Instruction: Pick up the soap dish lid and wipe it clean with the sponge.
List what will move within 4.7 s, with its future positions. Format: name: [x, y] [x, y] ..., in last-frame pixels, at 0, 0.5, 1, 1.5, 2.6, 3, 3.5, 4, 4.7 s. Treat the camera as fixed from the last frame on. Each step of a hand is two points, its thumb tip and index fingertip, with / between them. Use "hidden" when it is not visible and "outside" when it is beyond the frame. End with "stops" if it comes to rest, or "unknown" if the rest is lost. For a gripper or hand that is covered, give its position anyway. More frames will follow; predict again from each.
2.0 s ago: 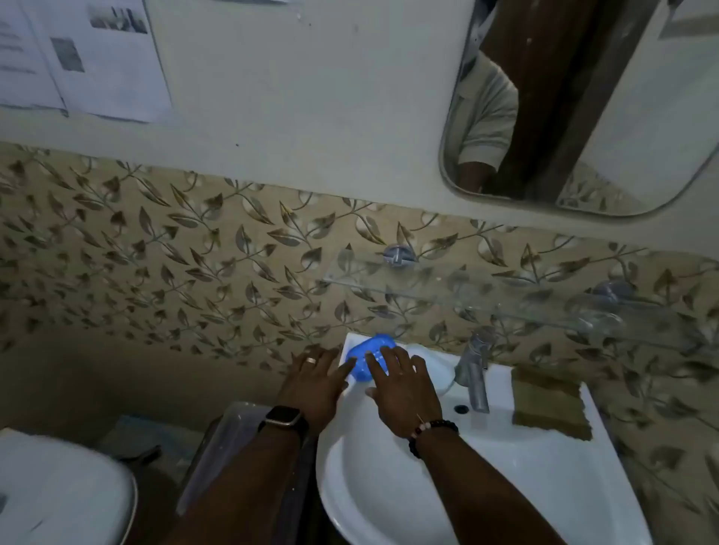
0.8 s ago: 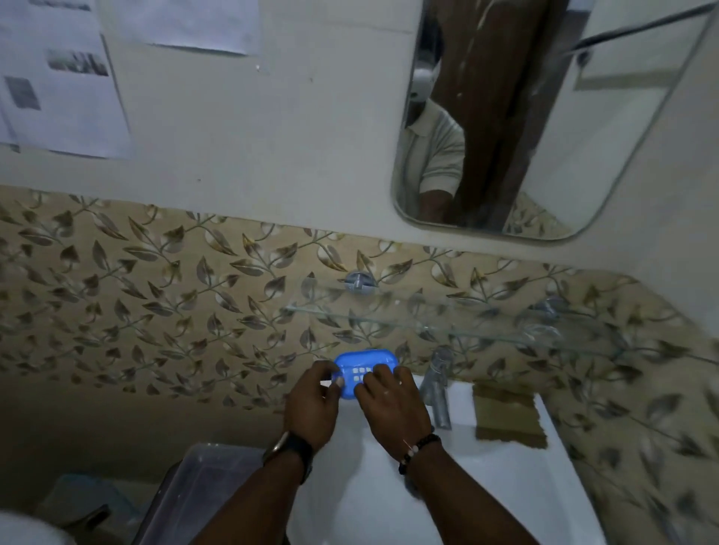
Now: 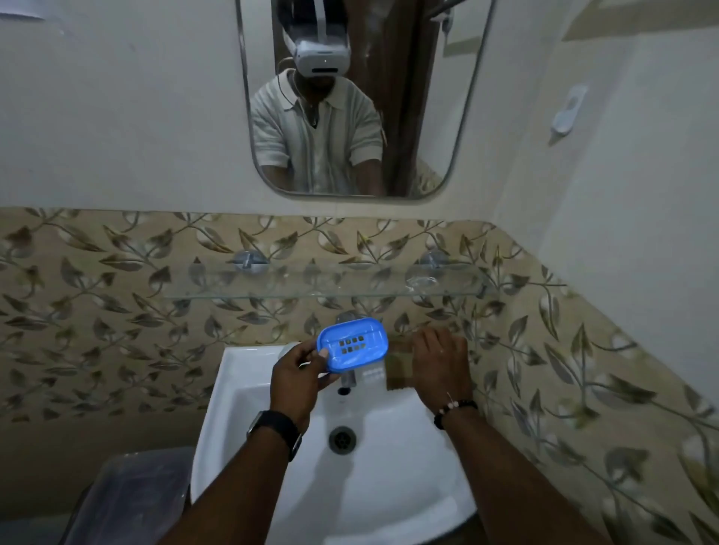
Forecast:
blue slotted soap dish lid: [353, 344] [345, 351] [348, 356] [363, 336] [346, 323] [343, 316] [343, 313] [340, 311] [342, 320]
olive-brown sponge cloth: [404, 365] [404, 365] [413, 361] [340, 349] [343, 317] [334, 331] [345, 321] [354, 311] [362, 317]
left hand: [323, 354]/[326, 346] [315, 362]/[317, 352] [318, 363]/[320, 354] [337, 361]/[335, 348] [323, 326]/[329, 318] [317, 322]/[323, 314] [323, 318]/[332, 311] [310, 314]/[315, 305] [311, 321]/[314, 311]
right hand: [425, 357]/[416, 347] [415, 387]/[405, 367] [411, 369]/[408, 363] [359, 356]/[349, 350] [355, 321]/[353, 322] [346, 332]/[335, 330] [342, 327]/[337, 321] [366, 318]/[374, 316] [376, 325]/[379, 321]

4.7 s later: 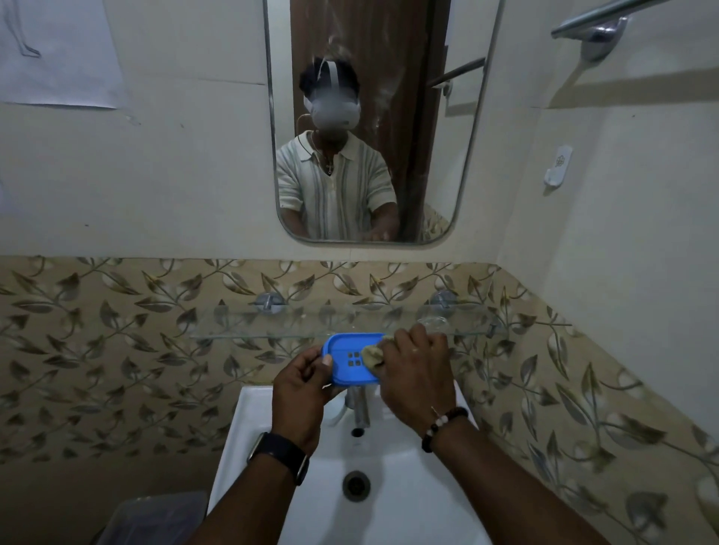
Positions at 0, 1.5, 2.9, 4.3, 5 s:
blue slotted soap dish lid: [356, 358] [380, 349] [379, 387] [378, 386] [371, 388]
olive-brown sponge cloth: [375, 356] [384, 398] [388, 366] [386, 367] [411, 422]
left hand: [327, 360]/[329, 350] [346, 362]/[356, 368] [350, 380]/[356, 391] [356, 377]/[364, 390] [341, 384]/[343, 393]
right hand: [389, 364]/[391, 360] [400, 364]/[396, 358] [408, 385]/[399, 367] [400, 370]/[388, 353] [417, 377]/[406, 376]

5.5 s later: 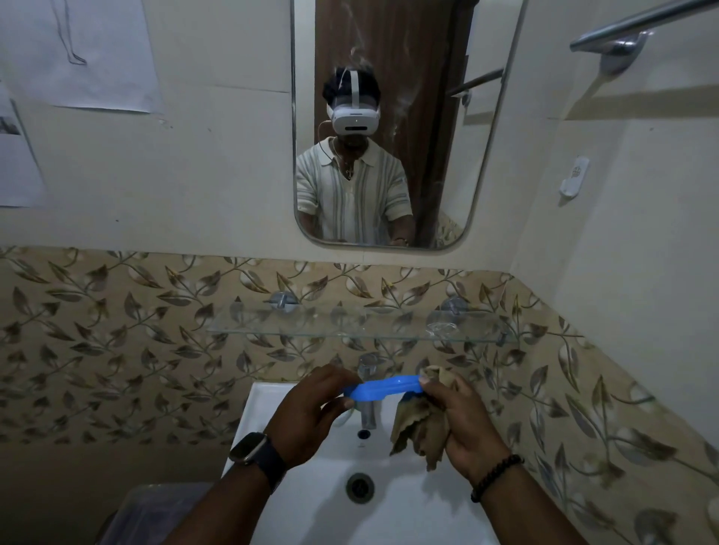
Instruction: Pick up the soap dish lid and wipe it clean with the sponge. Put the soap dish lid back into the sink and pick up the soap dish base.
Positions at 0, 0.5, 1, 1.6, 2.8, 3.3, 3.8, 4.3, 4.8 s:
blue slotted soap dish lid: [385, 389] [385, 391] [367, 396] [371, 421] [383, 412] [317, 386] [272, 401] [275, 400] [274, 406]
olive-brown sponge cloth: [422, 418] [421, 430] [419, 447] [434, 417] [433, 409] [440, 407] stops
left hand: [352, 396]/[362, 383] [346, 398]/[359, 379] [335, 397]/[338, 386] [343, 417]/[341, 403] [357, 410]/[353, 396] [286, 394]/[284, 379] [247, 420]/[240, 410] [266, 407]/[265, 416] [261, 406]/[250, 413]
right hand: [420, 381]/[422, 380] [415, 396]/[420, 394] [424, 413]/[425, 406] [452, 392]/[458, 384] [450, 390]/[453, 388] [343, 373]/[343, 360] [299, 376]/[294, 373] [293, 389]/[287, 378] [298, 397]/[290, 383]

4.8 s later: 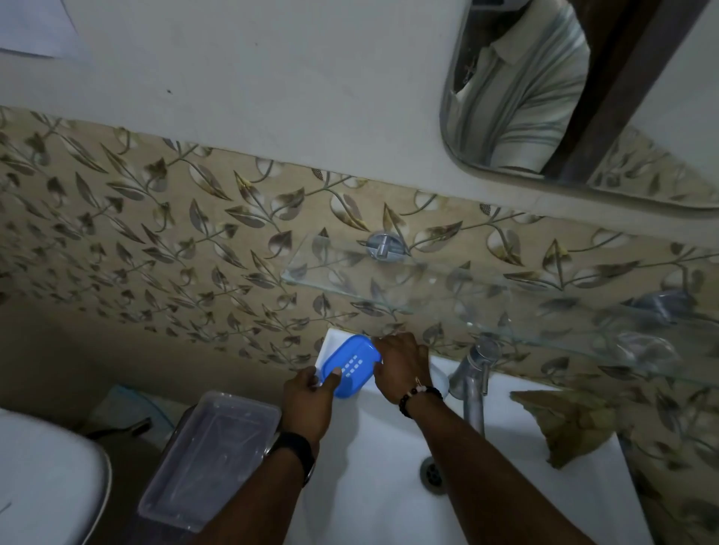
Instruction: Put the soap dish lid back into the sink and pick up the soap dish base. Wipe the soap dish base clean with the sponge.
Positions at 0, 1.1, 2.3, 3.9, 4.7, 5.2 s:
white soap dish base: [436, 380] [417, 372] [428, 463] [542, 492] [549, 504] [514, 499]
olive-brown sponge cloth: [567, 423] [567, 423] [567, 423] [562, 419] [497, 457] [478, 482]
left hand: [337, 369]/[323, 370] [389, 398]/[405, 371] [424, 435]/[412, 393] [461, 452]/[460, 432] [488, 464]/[500, 442] [458, 447]/[474, 434]
right hand: [382, 365]/[373, 343] [420, 424]/[414, 416] [439, 469]/[434, 471] [567, 444]/[565, 426] [518, 509]/[495, 490] [509, 513]/[464, 489]

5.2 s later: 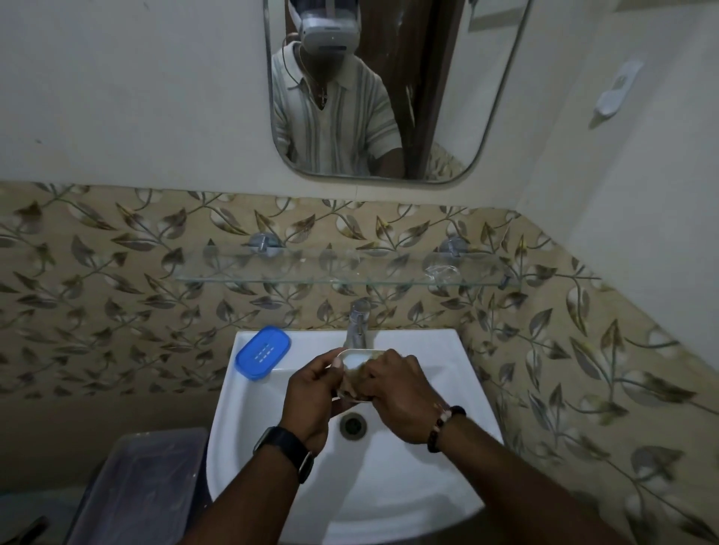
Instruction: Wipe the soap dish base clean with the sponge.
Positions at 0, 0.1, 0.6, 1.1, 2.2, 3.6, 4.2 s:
white soap dish base: [364, 369] [358, 363] [361, 372] [346, 372] [360, 351] [358, 363] [374, 379]
olive-brown sponge cloth: [354, 381] [357, 375] [342, 369] [339, 381] [409, 337] [369, 351] [412, 365]
left hand: [338, 364]/[347, 353] [332, 362]/[340, 350] [329, 364]/[340, 355] [317, 356]/[330, 344] [313, 347]/[331, 337] [342, 360]/[353, 366] [337, 380]/[346, 376]
right hand: [372, 388]/[345, 387] [380, 383]/[357, 373] [346, 401]/[327, 388] [344, 403]/[351, 384] [402, 342]/[397, 331] [386, 369]/[377, 339] [401, 375]/[401, 353]

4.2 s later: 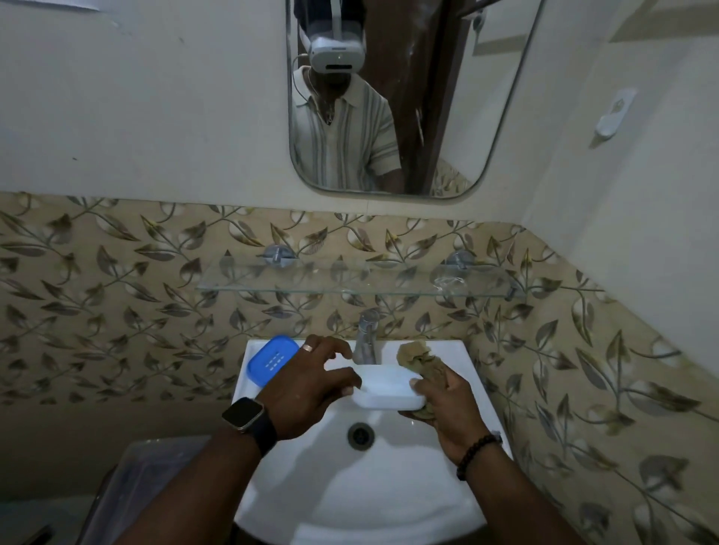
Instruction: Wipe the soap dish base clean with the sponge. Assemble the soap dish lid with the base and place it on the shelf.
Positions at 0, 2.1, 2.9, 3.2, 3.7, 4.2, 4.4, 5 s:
blue slotted soap dish lid: [273, 361] [273, 361] [273, 361] [273, 361] [273, 361] [273, 361] [275, 358] [290, 345]
white soap dish base: [384, 387] [387, 380] [387, 383] [378, 390] [270, 425] [213, 452] [210, 448] [229, 402]
olive-brown sponge cloth: [422, 372] [435, 341] [430, 349] [427, 357] stops
left hand: [350, 386]/[358, 383] [362, 382]/[366, 385] [363, 386]/[366, 389] [350, 394]/[355, 397] [236, 439]/[246, 439] [177, 475]/[192, 474] [175, 470]/[190, 470] [200, 418]/[210, 413]
right hand: [410, 383]/[411, 361] [441, 353]/[435, 333] [426, 368]/[433, 340] [422, 351]/[428, 326] [297, 361]/[294, 328] [270, 400]/[261, 358] [275, 383]/[263, 360] [317, 353]/[280, 324]

